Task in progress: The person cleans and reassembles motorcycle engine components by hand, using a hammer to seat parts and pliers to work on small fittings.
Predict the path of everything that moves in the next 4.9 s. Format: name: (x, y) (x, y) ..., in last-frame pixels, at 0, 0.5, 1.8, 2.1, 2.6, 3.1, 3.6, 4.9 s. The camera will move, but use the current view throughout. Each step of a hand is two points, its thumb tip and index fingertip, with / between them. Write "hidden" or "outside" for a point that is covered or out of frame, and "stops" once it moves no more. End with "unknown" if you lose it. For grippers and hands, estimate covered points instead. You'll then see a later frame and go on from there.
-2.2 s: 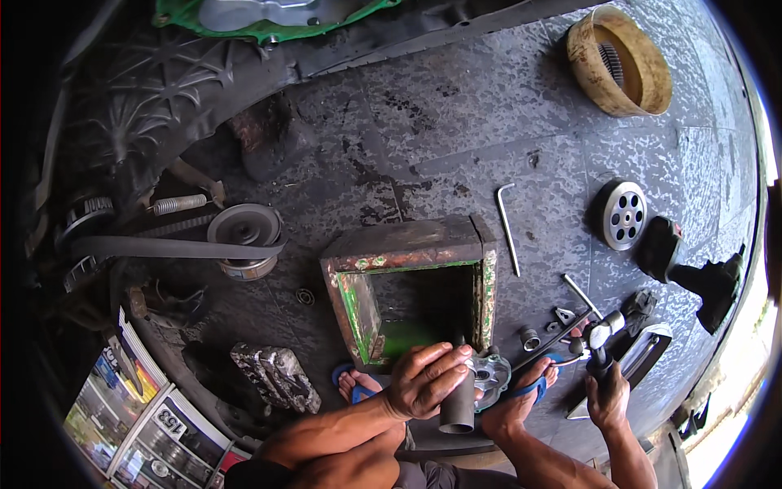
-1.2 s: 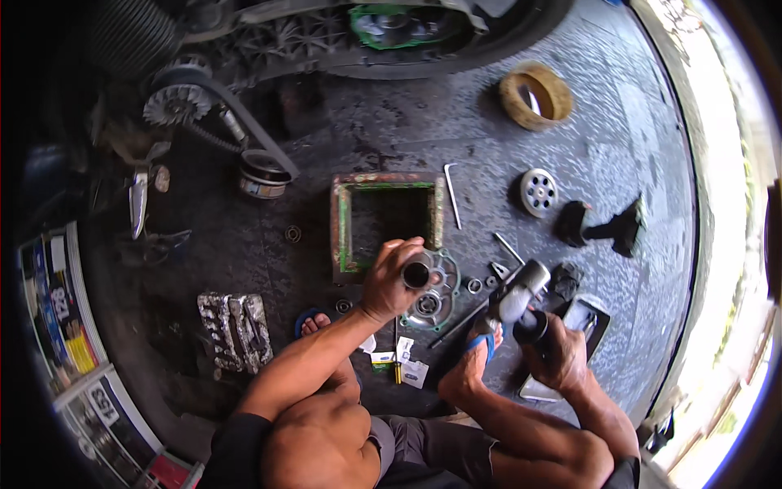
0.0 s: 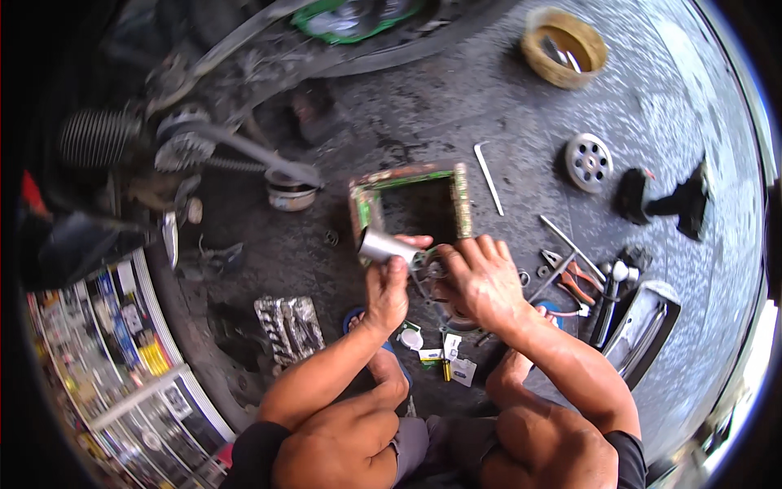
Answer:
grey metal pipe sleeve: (386, 248) (393, 225) (394, 281) (380, 293) (347, 304) (327, 324) (307, 294) (304, 324)
short steel socket: (436, 267) (466, 232) (410, 323) (409, 334) (367, 322) (331, 332) hidden hidden
left hand: (396, 258)/(415, 241) (400, 235)/(432, 233) (394, 286)/(427, 293) (381, 301)/(417, 299) (355, 312)/(386, 306) (330, 318)/(345, 315) (325, 335)/(337, 332) (329, 336)/(320, 335)
right hand: (442, 283)/(446, 248) (459, 253)/(479, 213) (416, 346)/(423, 313) (417, 348)/(425, 318) (371, 337)/(380, 302) (341, 335)/(334, 313) (314, 298)/(317, 278) (307, 314)/(305, 299)

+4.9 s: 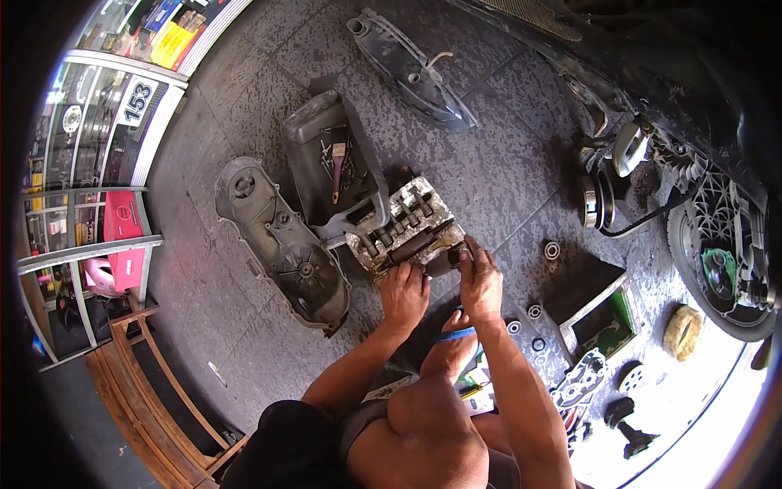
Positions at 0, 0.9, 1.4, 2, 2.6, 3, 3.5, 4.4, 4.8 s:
grey metal pipe sleeve: (445, 260) (435, 266) stops
T-handle socket wrench: (587, 413) (587, 413) (587, 413) (557, 396) (638, 447) (585, 430) (582, 427) (583, 416) (598, 443)
left hand: (426, 279)/(420, 268) (408, 289)/(398, 272) (518, 325)/(522, 313) (577, 364)/(586, 332) (585, 371)/(583, 346) (579, 378)/(581, 353) stops
right hand: (460, 258)/(466, 242) (444, 297)/(450, 272) (592, 415)/(584, 420) (549, 388)/(540, 391) (611, 465)/(595, 466) (554, 452)/(534, 450) (552, 442)/(532, 442) (558, 437)/(540, 435) (567, 443)/(545, 439)

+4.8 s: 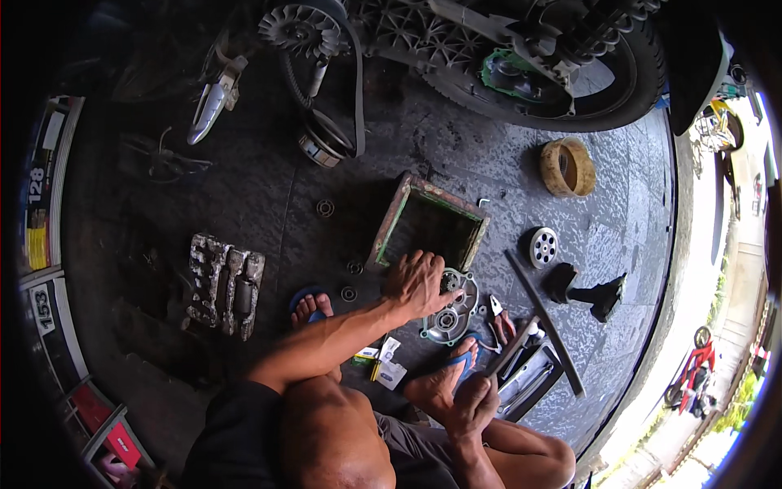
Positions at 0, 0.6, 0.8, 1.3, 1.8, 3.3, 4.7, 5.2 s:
T-handle socket wrench: (511, 350) (499, 349) (485, 333) (485, 331) (477, 347) (466, 347) (483, 339) (465, 343)
left hand: (458, 293)/(435, 270) (457, 294)/(434, 272) (457, 294)/(434, 270) (458, 292)/(436, 269) (450, 297)/(438, 270) (441, 295)/(433, 267) (448, 299)/(430, 271) (440, 297)/(426, 273)
right hand: (475, 369)/(460, 374) (472, 375)/(455, 384) (473, 367)/(458, 376) (473, 374)/(458, 378) (468, 380)/(449, 393) (446, 378)/(456, 365) (473, 372)/(460, 377) (465, 376)/(452, 379)

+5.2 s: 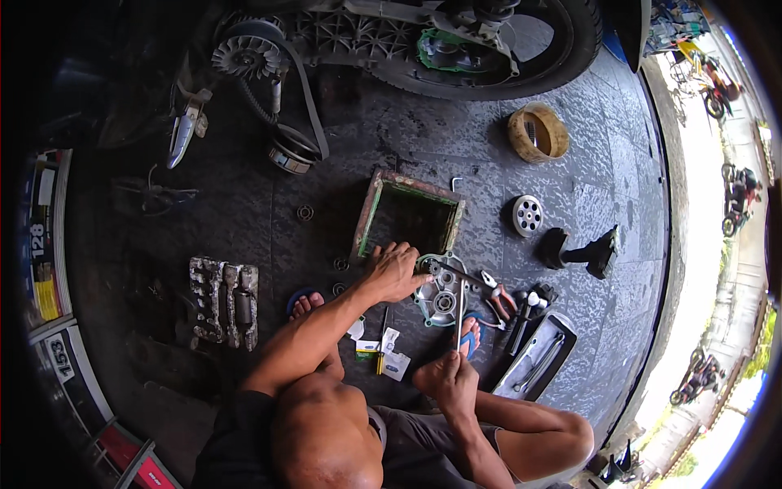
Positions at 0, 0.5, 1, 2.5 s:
T-handle socket wrench: (459, 320) (454, 322) (500, 316) hidden
right hand: (461, 353)/(452, 359) (456, 351)/(445, 362) (488, 350)/(472, 365) (545, 328)/(545, 330)

